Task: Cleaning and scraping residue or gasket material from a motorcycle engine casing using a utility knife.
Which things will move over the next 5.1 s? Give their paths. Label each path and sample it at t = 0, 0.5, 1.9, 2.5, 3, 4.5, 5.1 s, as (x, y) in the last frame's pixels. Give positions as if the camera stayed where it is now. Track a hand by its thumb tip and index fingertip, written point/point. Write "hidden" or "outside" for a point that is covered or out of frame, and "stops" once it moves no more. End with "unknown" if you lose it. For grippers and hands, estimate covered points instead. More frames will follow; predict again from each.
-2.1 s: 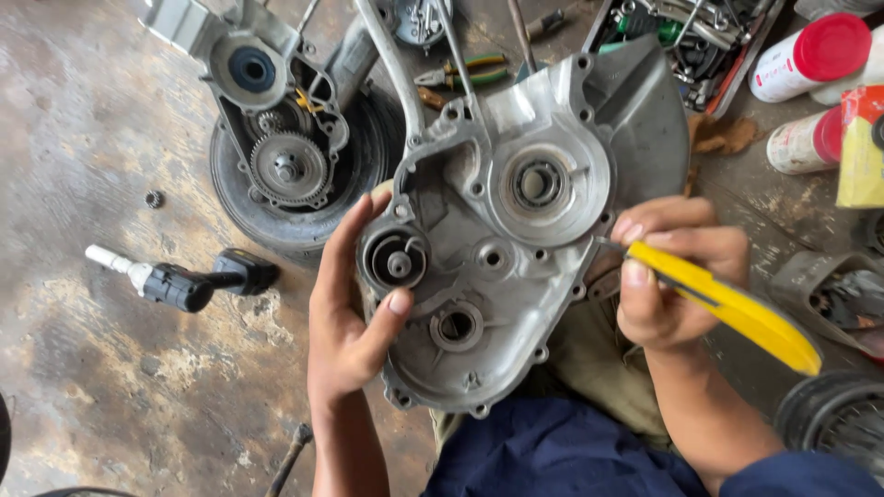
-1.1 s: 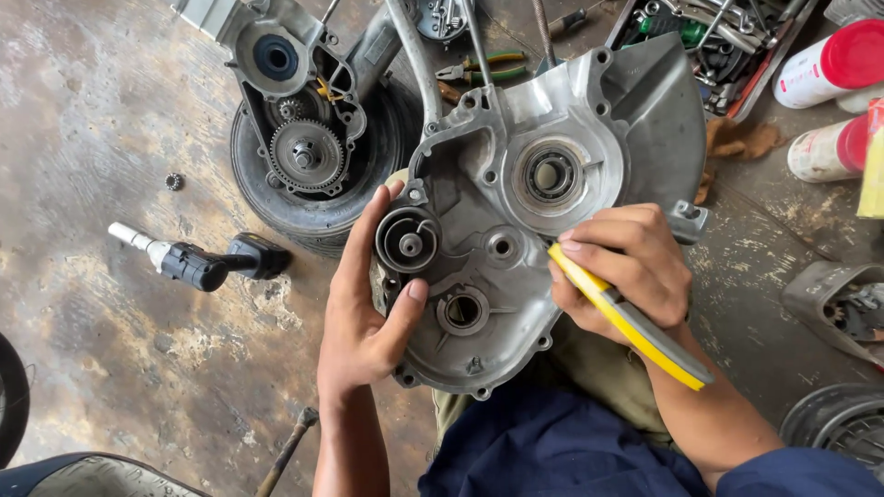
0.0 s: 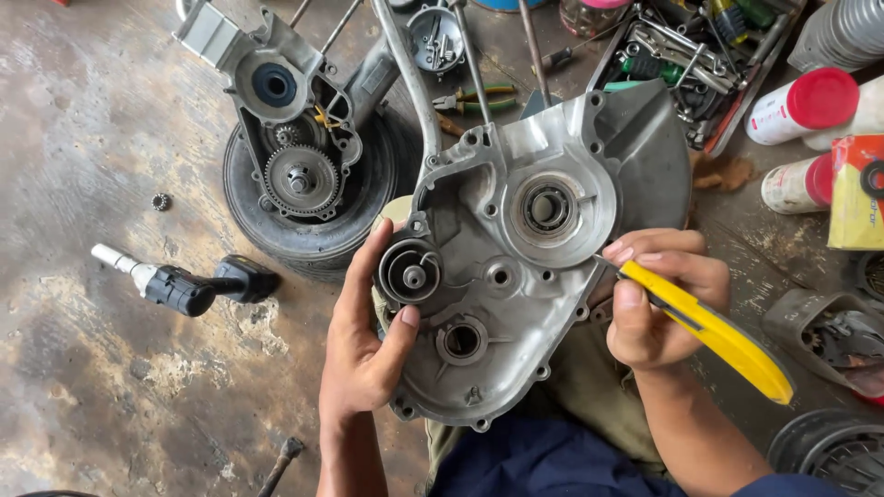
silver engine casing half: (521, 251) (519, 253) (489, 262) (493, 258) (494, 257) (517, 251) (517, 246)
yellow utility knife: (704, 323) (678, 328) (558, 323) (564, 326) (562, 321) (630, 330) (595, 339)
left hand: (412, 316)/(386, 229) (412, 317)/(386, 229) (409, 321)/(375, 231) (409, 318)/(377, 229) (410, 315)/(378, 227) (393, 296)/(388, 222) (416, 193)/(429, 167)
right hand: (628, 282)/(658, 261) (595, 274)/(613, 268) (504, 278)/(514, 252) (507, 278)/(513, 253) (510, 276)/(514, 252) (557, 301)/(584, 275) (530, 310)/(546, 287)

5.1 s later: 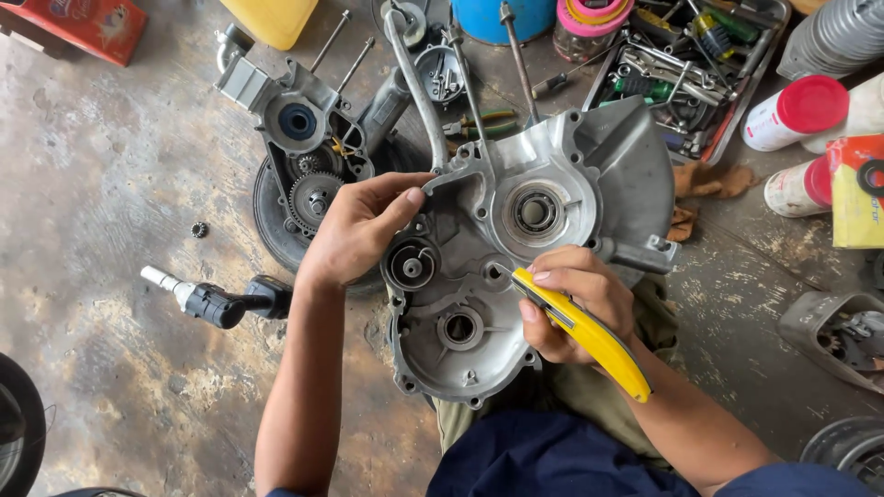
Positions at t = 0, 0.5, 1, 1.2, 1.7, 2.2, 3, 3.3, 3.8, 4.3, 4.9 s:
yellow utility knife: (583, 327) (585, 324) (581, 325) (581, 324) (571, 335) (562, 373) (561, 365) (560, 365) (559, 362) (552, 361) (541, 357)
left hand: (420, 202)/(432, 180) (422, 202)/(432, 181) (426, 204)/(435, 185) (424, 202)/(434, 183) (456, 181)/(468, 146) (477, 191)/(479, 172) (502, 187)/(488, 155) (494, 159)/(485, 156) (496, 155)/(485, 157) (464, 118)/(469, 110) (510, 140)/(479, 129)
right hand: (522, 302)/(536, 281) (524, 296)/(537, 276) (521, 293)/(535, 273) (518, 295)/(532, 272) (510, 303)/(524, 280) (510, 328)/(528, 314) (508, 328)/(520, 303) (504, 327)/(518, 303) (504, 326)/(516, 301) (501, 325)/(512, 302) (494, 316)/(508, 299)

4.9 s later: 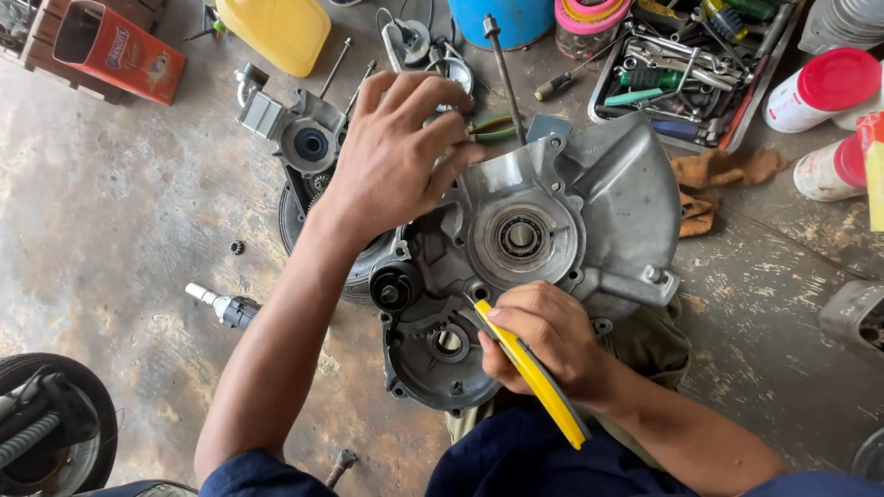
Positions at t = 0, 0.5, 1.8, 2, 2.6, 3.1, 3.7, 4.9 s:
yellow utility knife: (532, 370) (541, 374) (656, 248) (643, 237) (657, 218) (659, 213) (658, 203) (623, 186)
left hand: (489, 149)/(459, 139) (503, 195)/(510, 161) (451, 141)/(446, 116) (452, 141)/(443, 120) (453, 141)/(440, 119) (456, 140)/(444, 117) (461, 138)/(445, 117) (460, 135)/(452, 119)
right hand: (485, 328)/(494, 313) (490, 336)/(499, 323) (599, 222)/(596, 191) (591, 218)/(577, 187) (597, 212)/(586, 188) (606, 215)/(591, 194) (609, 219)/(601, 188) (591, 212)/(574, 187)

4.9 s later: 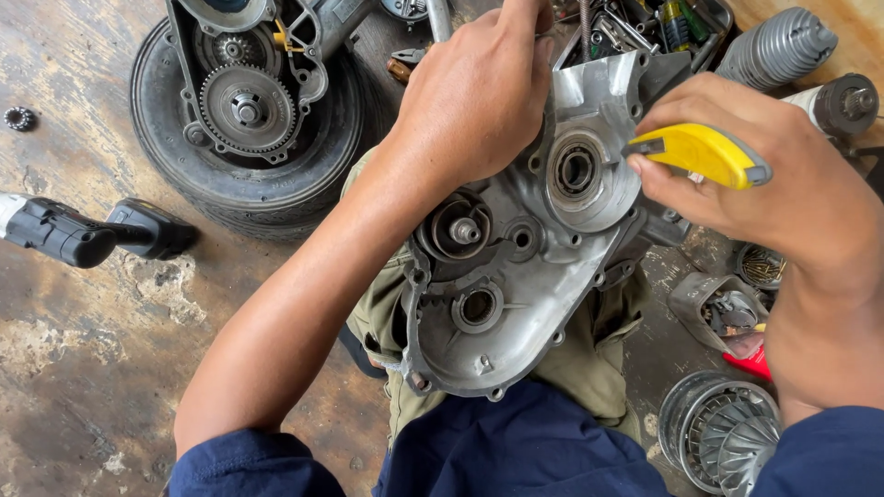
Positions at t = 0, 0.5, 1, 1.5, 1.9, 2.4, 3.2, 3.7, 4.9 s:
silver engine casing half: (540, 214) (542, 213) (540, 214) (540, 213) (541, 212) (541, 211) (533, 210) (481, 216) (477, 201)
yellow utility knife: (698, 149) (696, 141) (700, 139) (697, 138) (694, 141) (691, 144) (688, 183) (604, 171) (661, 152)
left hand: (540, 46)/(533, 22) (547, 45)/(535, 16) (543, 47)/(535, 19) (543, 45)/(533, 22) (542, 49)/(538, 18) (541, 43)/(532, 19) (523, 87)/(517, 15) (442, 127)/(433, 36) (442, 121)/(433, 37)
right hand: (645, 170)/(643, 141) (651, 171)/(647, 131) (649, 163)/(641, 129) (645, 161)/(638, 125) (642, 162)/(642, 125) (644, 190)/(643, 155) (634, 171)/(689, 123) (536, 188)/(599, 110) (649, 98)/(649, 79)

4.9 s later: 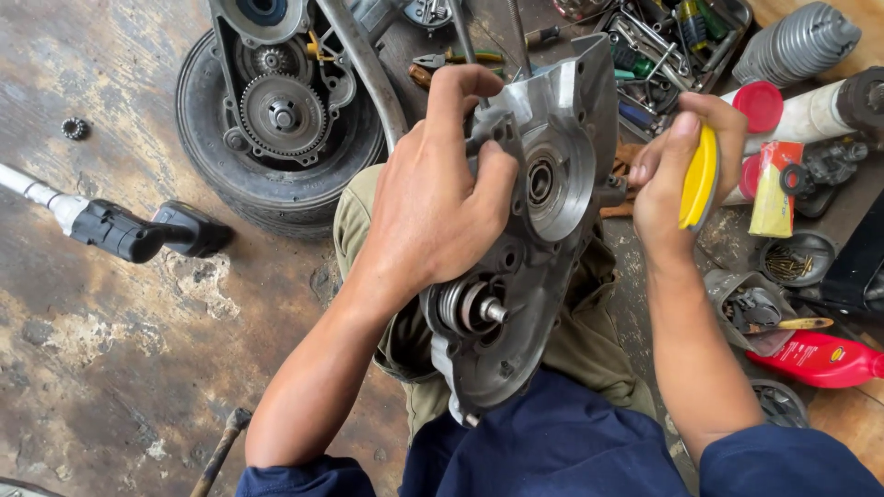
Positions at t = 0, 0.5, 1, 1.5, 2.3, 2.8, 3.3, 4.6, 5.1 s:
silver engine casing half: (525, 232) (546, 219) (551, 219) (566, 216) (565, 219) (564, 216) (568, 218) (595, 220) (591, 222)
yellow utility knife: (700, 173) (646, 220) (619, 241) (602, 281) (597, 250) (594, 243) (589, 244) (611, 282) (590, 300)
left hand: (491, 158)/(483, 82) (512, 156)/(505, 82) (515, 166)/(515, 77) (527, 158)/(530, 84) (522, 157)/(527, 95) (521, 154)/(524, 94) (523, 157)/(526, 97) (543, 176)/(546, 120) (540, 177)/(550, 114)
right hand: (688, 120)/(688, 101) (633, 167)/(603, 141) (620, 185)/(589, 162) (589, 231)/(577, 206) (593, 196)/(557, 170) (605, 185)/(555, 165) (595, 185)/(549, 170) (611, 221)/(596, 178) (585, 244)/(566, 202)

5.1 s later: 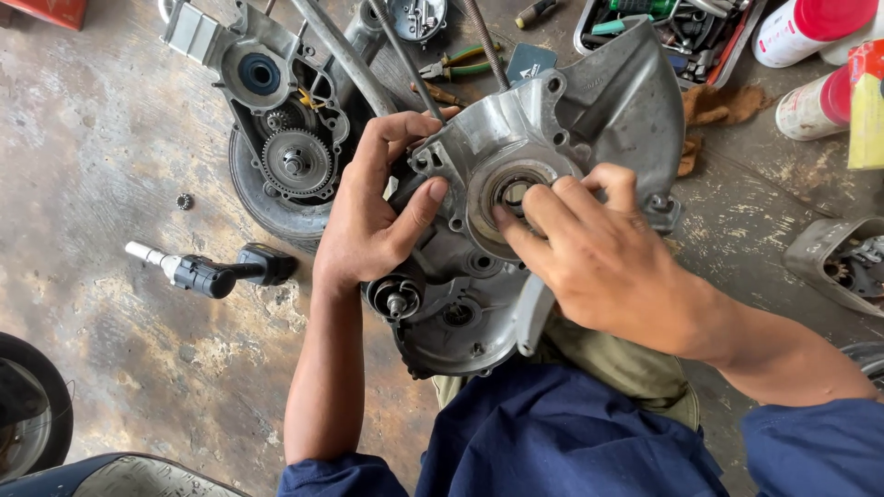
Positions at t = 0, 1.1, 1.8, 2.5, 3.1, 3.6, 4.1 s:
silver engine casing half: (507, 221) (503, 233) (501, 234) (501, 233) (503, 230) (503, 231) (496, 239)
yellow utility knife: (539, 297) (554, 288) (555, 288) (565, 265) (550, 280) (556, 284) (671, 254)
left hand: (439, 189)/(432, 128) (443, 188)/(435, 130) (441, 190)/(432, 132) (441, 187)/(431, 131) (442, 185)/(432, 126) (441, 186)/(436, 128) (454, 213)/(443, 121)
right hand: (528, 239)/(500, 200) (552, 231)/(522, 213) (550, 234)/(530, 211) (562, 203)/(530, 175) (539, 218)/(505, 191) (559, 223)/(515, 208) (602, 221)/(583, 170)

